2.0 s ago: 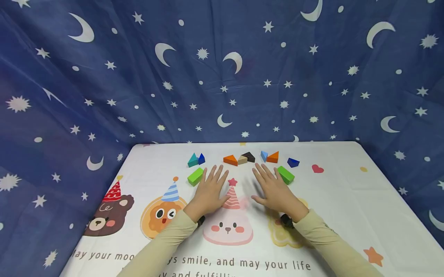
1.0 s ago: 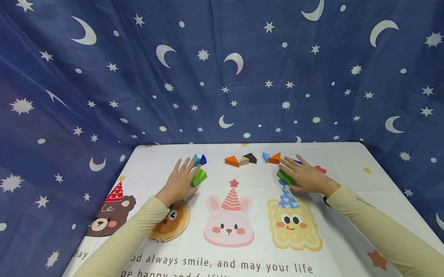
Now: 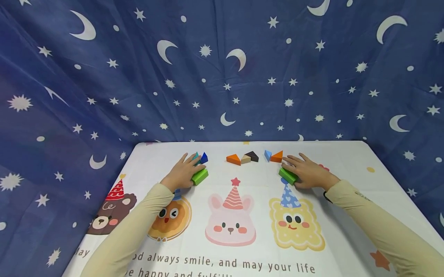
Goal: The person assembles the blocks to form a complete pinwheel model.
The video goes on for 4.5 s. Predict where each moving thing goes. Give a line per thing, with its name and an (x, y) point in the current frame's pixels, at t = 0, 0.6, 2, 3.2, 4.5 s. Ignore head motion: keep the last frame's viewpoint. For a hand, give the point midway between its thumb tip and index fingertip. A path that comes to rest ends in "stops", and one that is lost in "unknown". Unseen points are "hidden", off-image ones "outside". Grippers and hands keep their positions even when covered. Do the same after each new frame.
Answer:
green rectangular block: (201, 177) (207, 181) (241, 190) (246, 202) (253, 209)
green rectangular block: (288, 176) (280, 180) (256, 190) (254, 185) (251, 190)
left hand: (198, 173) (207, 180) (242, 191) (245, 202) (250, 208)
right hand: (287, 175) (279, 180) (254, 191) (253, 186) (251, 191)

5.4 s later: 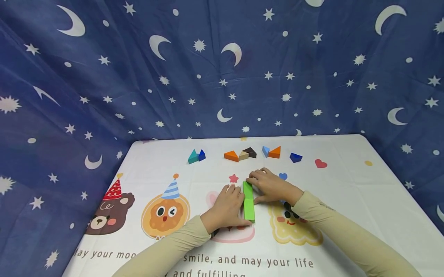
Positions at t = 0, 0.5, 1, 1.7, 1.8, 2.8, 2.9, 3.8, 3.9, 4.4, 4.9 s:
dark blue triangular block: (296, 158) (296, 158) (296, 158) (296, 158) (296, 158) (294, 157) (294, 157) (281, 165) (278, 165) (265, 170) (254, 172)
right hand: (248, 192) (248, 192) (248, 188) (248, 187) (249, 186) (297, 157) (297, 157) (283, 165) (280, 167) (268, 171) (256, 172)

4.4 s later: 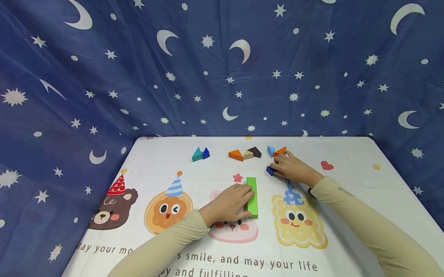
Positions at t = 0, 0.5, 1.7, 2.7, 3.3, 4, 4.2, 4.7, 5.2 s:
dark blue triangular block: (271, 171) (259, 173) (252, 174) stops
orange triangular block: (281, 151) (281, 151) (281, 151) (281, 151) (281, 151) (281, 151) (278, 155) (279, 155) (278, 160)
right hand: (273, 171) (261, 172) (257, 176) (251, 175) (250, 175) (274, 158) (279, 155) (283, 154) (281, 160)

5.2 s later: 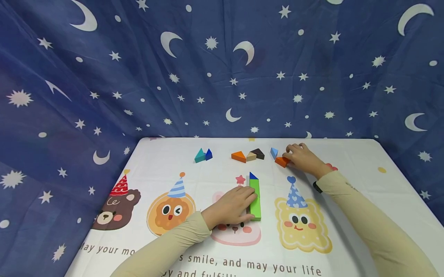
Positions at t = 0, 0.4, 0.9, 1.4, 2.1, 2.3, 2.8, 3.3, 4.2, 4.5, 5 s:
orange triangular block: (282, 162) (275, 167) (267, 171) (260, 175) stops
right hand: (285, 162) (278, 167) (269, 173) (262, 176) (259, 177) (259, 177) (258, 177) (258, 177) (258, 177) (262, 170) (259, 159)

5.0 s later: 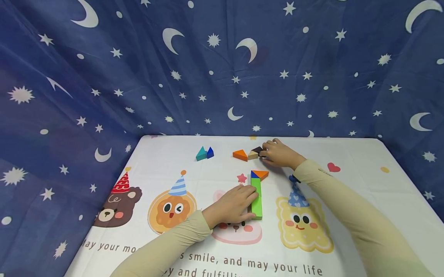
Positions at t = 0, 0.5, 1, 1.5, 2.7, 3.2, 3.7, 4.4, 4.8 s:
tan wooden triangular block: (253, 155) (252, 156) (254, 160) (258, 162) (255, 164) (255, 167) stops
right hand: (261, 158) (254, 154) (255, 157) (257, 157) (257, 165) stops

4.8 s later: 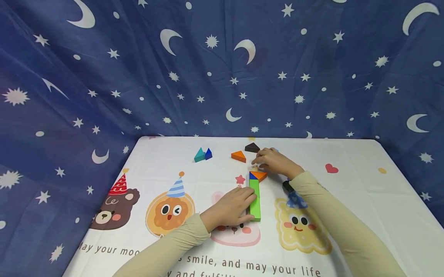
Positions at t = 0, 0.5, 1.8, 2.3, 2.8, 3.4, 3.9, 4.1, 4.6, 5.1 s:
dark brown triangular block: (252, 147) (252, 147) (255, 155) (255, 157) (254, 159) (254, 160) (256, 159) (255, 160) (251, 162) (251, 164)
right hand: (256, 166) (271, 156) (254, 153) (257, 154) (255, 155) (253, 160) (259, 157) (256, 158) (250, 157) (250, 161)

